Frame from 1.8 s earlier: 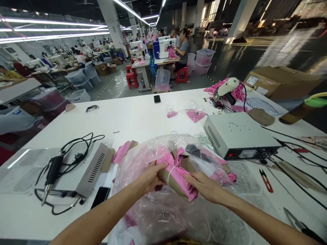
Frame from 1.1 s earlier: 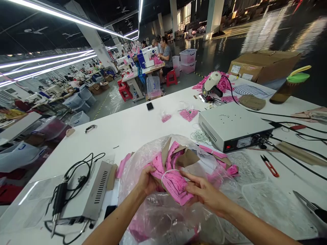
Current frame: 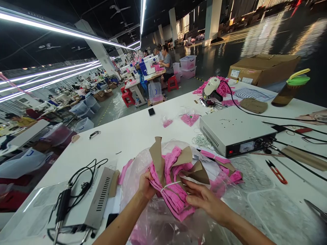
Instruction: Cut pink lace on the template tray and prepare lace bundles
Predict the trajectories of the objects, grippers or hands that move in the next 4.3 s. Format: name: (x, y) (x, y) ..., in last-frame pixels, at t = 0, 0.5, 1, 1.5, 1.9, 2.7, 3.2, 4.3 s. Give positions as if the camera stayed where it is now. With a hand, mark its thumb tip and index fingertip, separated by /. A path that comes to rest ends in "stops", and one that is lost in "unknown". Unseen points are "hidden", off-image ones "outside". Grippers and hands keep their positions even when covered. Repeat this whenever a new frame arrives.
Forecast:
large tied bundle of pink lace with cardboard: (172, 182) (172, 182) (173, 182) (173, 178) (174, 178) (171, 176) hidden (178, 175)
left hand: (154, 180)/(156, 171) (155, 179)/(157, 165) (156, 178)/(158, 165) (171, 174)/(163, 163) (173, 181)/(161, 163) (164, 173)/(167, 172) unknown
right hand: (185, 196)/(177, 181) (183, 178)/(189, 182) (177, 181)/(178, 181) (172, 183)/(173, 172) (175, 171)/(173, 170) (181, 171)/(181, 173) (184, 193)/(182, 185) (197, 173)/(192, 167)

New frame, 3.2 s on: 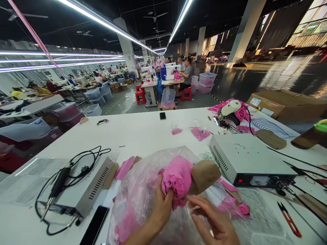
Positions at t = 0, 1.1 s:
right hand: (195, 209)/(192, 199) (207, 192)/(201, 184)

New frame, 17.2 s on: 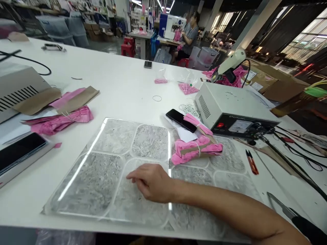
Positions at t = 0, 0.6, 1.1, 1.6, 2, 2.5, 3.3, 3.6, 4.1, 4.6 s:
small tied bundle of pink lace with cardboard strip: (197, 148) (194, 151) (189, 146) (154, 158) (151, 167) (152, 168) (153, 165) (141, 177) (141, 195) (157, 204)
right hand: (138, 178)/(127, 180) (199, 155)/(192, 140) (187, 154)/(199, 140) (168, 151)/(160, 147) (164, 156)/(159, 159) (161, 159)/(160, 164) (159, 164)/(164, 166) (164, 153)/(169, 155) (172, 160)/(172, 164) (167, 165)/(166, 170)

